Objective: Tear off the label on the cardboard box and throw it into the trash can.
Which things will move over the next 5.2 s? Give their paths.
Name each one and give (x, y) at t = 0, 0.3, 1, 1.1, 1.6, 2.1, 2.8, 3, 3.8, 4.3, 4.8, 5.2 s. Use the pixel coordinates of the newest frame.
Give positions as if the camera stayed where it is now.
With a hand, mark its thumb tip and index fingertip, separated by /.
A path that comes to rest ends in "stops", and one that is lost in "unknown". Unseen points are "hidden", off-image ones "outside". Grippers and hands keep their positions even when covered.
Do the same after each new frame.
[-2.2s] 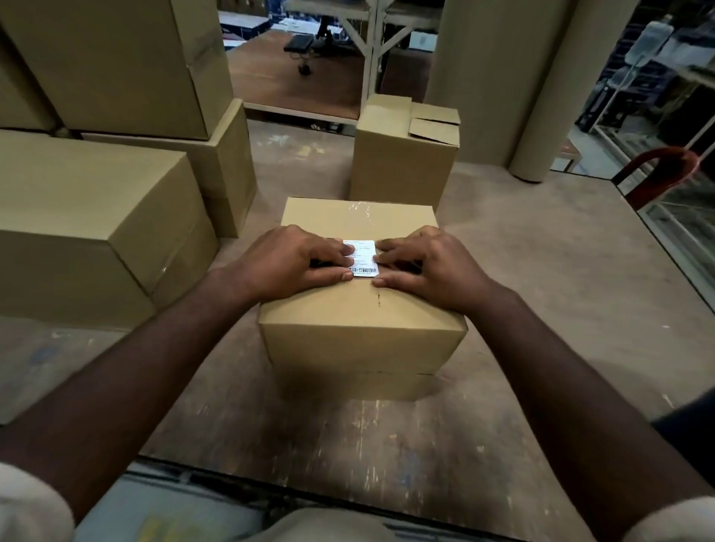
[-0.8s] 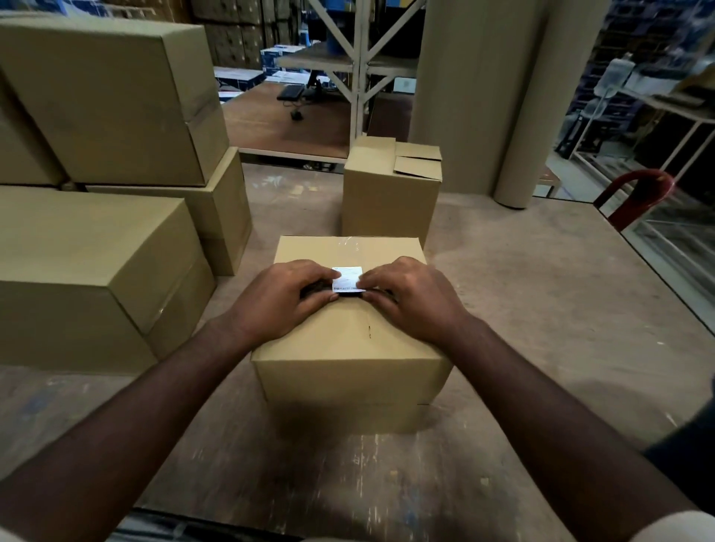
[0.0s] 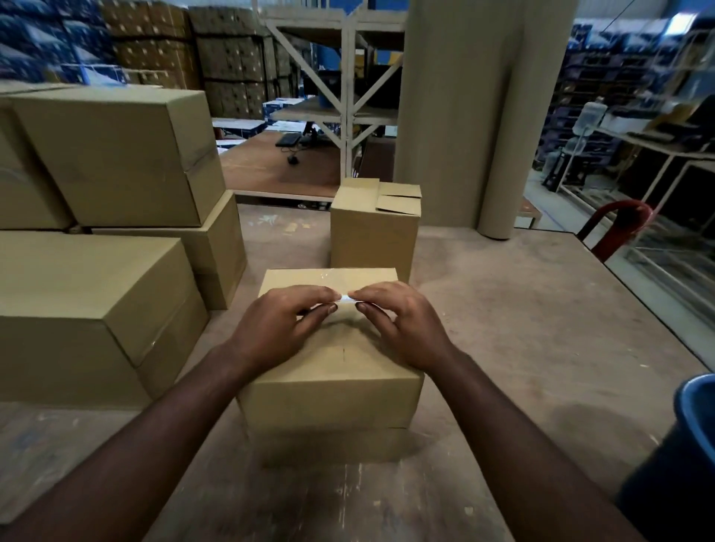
taped cardboard box: (332, 367) (332, 367) (332, 367) (332, 367) (332, 367) (332, 367) (330, 344) (330, 350) (383, 337) (461, 319) (474, 286) (478, 287)
white barcode label: (345, 300) (461, 353) outside outside hidden hidden hidden hidden hidden hidden hidden hidden
left hand: (333, 306)/(340, 294) (439, 344)/(441, 333) outside outside outside (706, 448)/(673, 374) (301, 344)/(297, 305) (265, 364)/(280, 325) (304, 327)/(319, 348) (405, 283)/(398, 265) (432, 249)/(423, 248) (441, 316)/(413, 264)
right hand: (363, 303)/(355, 291) (464, 357)/(463, 338) outside outside (714, 477)/(704, 471) outside (326, 352)/(332, 326) (343, 346)/(354, 327) (468, 338)/(465, 325) (586, 273)/(551, 277) (543, 250)/(537, 253) (531, 281)/(557, 275)

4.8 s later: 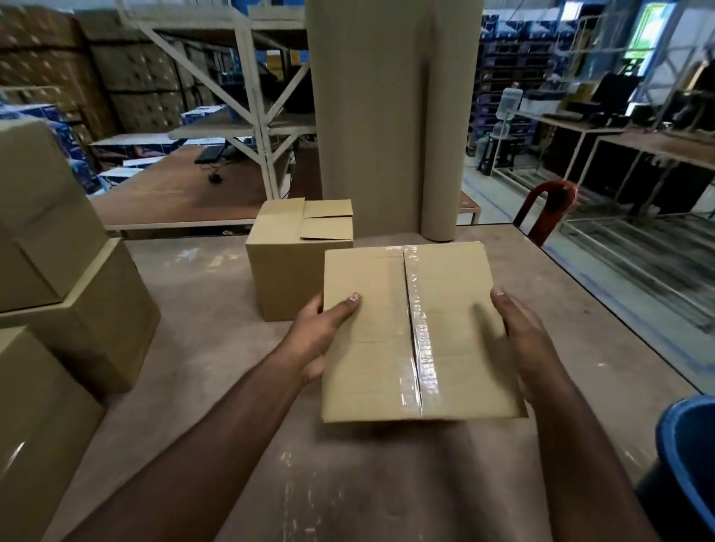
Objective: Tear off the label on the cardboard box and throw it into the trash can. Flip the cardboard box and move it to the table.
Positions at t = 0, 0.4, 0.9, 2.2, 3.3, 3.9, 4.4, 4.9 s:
taped cardboard box: (419, 333) (423, 332) (432, 311) (401, 251) (401, 259) stops
taped cardboard box: (39, 430) (39, 430) (39, 430) hidden outside (136, 398) (279, 393) (277, 432)
left hand: (361, 299)/(352, 294) (384, 383)/(343, 315) (381, 336)/(361, 280) (329, 266)/(322, 228) outside outside (43, 498)/(43, 457) (64, 435)/(95, 417)
right hand: (489, 287)/(484, 284) (482, 320)/(509, 304) (437, 334)/(450, 296) (392, 269)/(419, 217) outside (162, 436)/(168, 415) (308, 443)/(330, 431) (241, 522)/(305, 407)

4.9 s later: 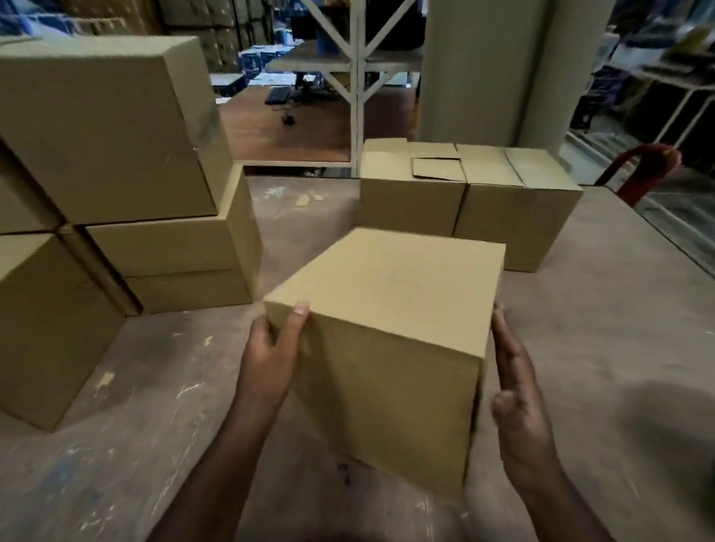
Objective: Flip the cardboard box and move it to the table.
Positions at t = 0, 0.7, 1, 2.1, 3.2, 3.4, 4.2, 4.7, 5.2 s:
taped cardboard box: (391, 352) (415, 344) (410, 346) (418, 323) (417, 329) (415, 327) (387, 329) (387, 330) (383, 343)
white barcode label: hidden hidden hidden hidden (411, 271) (411, 275) (396, 281) (394, 281) (378, 295)
left hand: (300, 309)/(291, 305) (327, 328)/(328, 303) (332, 320)/(308, 305) (359, 398)/(350, 357) (348, 416)/(343, 379) (345, 411)/(341, 380) (311, 309)/(267, 294) (337, 318)/(291, 285) (354, 287)/(331, 259)
right hand: (491, 381)/(496, 311) (505, 361)/(509, 323) (505, 365)/(501, 331) (480, 399)/(491, 368) (475, 391)/(493, 363) (474, 395)/(483, 365) (525, 326)/(512, 321) (454, 278)/(466, 253) (462, 311)/(459, 299)

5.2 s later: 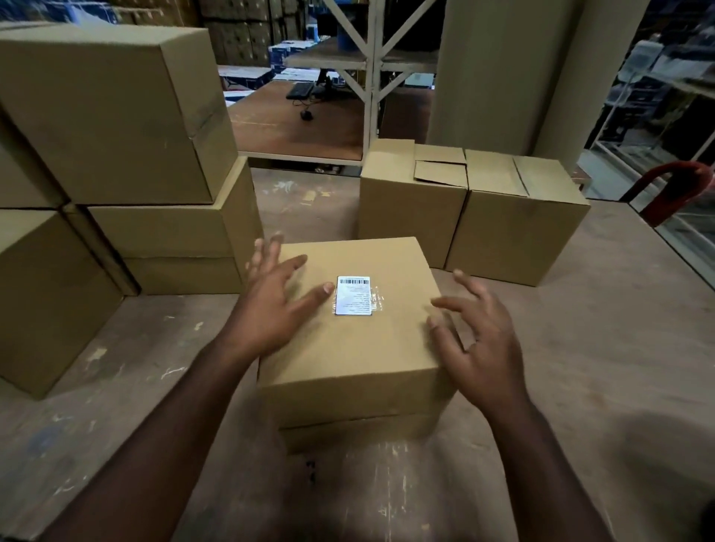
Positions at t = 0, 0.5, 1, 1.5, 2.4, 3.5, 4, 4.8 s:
white barcode label: (353, 295) (356, 298) (351, 301) (354, 299) (354, 298) (319, 252) (321, 252) (361, 264)
left hand: (328, 285)/(311, 255) (353, 309)/(349, 265) (343, 308)/(343, 269) (346, 298)/(349, 271) (353, 302)/(354, 274) (309, 256)/(306, 253) (309, 255)/(306, 253) (350, 264)/(352, 260)
right hand: (436, 319)/(435, 307) (406, 291)/(426, 290) (366, 311)/(366, 274) (360, 301)/(368, 280) (351, 299)/(370, 280) (339, 327)/(348, 293) (322, 335)/(310, 316) (419, 324)/(412, 314)

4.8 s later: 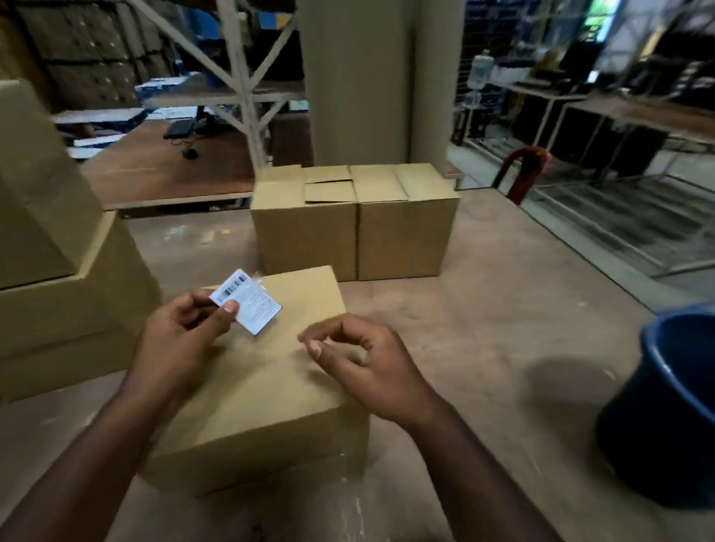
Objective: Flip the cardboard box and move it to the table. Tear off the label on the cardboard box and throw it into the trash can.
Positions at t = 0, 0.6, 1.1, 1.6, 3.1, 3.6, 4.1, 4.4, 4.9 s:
taped cardboard box: (266, 380) (266, 380) (266, 380) (266, 380) (266, 372) (290, 367) (289, 317) (300, 337) (278, 230)
white barcode label: (246, 302) (597, 360) outside hidden hidden hidden hidden hidden hidden
left hand: (235, 305)/(236, 301) (586, 365)/(582, 348) (714, 445)/(712, 357) (692, 446)/(691, 359) (180, 377)/(174, 350) (234, 477)/(201, 450) (221, 420)/(186, 383) (244, 400)/(221, 367) (224, 333)/(199, 306)
right hand: (312, 347)/(305, 339) (625, 390)/(628, 383) outside (708, 402)/(691, 398) (304, 417)/(306, 359) (306, 457)/(338, 416) (343, 388)/(361, 337) (339, 391)/(362, 351) (347, 308)/(356, 280)

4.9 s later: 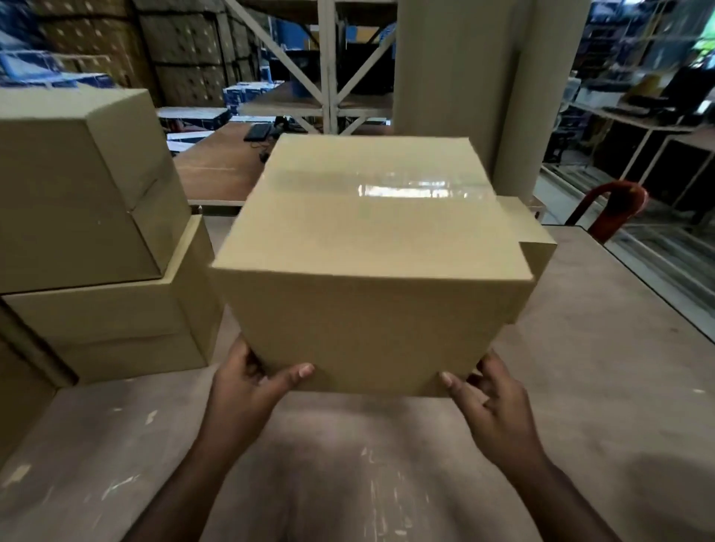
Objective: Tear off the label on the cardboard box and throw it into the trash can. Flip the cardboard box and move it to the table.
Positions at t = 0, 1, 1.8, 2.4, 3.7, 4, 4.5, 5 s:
taped cardboard box: (372, 266) (394, 161) stops
plain cardboard box: (87, 192) (87, 192) (87, 192) (87, 192) (154, 221) (302, 316) (418, 406) (461, 455)
left hand: (308, 377)/(284, 339) (358, 197)/(338, 183) (341, 238)/(325, 222) (131, 342)/(133, 333) (132, 306)/(95, 280) (250, 408)/(222, 371) (347, 486)/(323, 457) (387, 386)/(376, 327)
right hand: (443, 373)/(454, 339) (424, 213)/(451, 190) (414, 253)/(438, 224) (174, 330)/(167, 301) (248, 302)/(285, 256) (373, 411)/(407, 364) (476, 511)/(495, 461) (421, 387)/(416, 330)

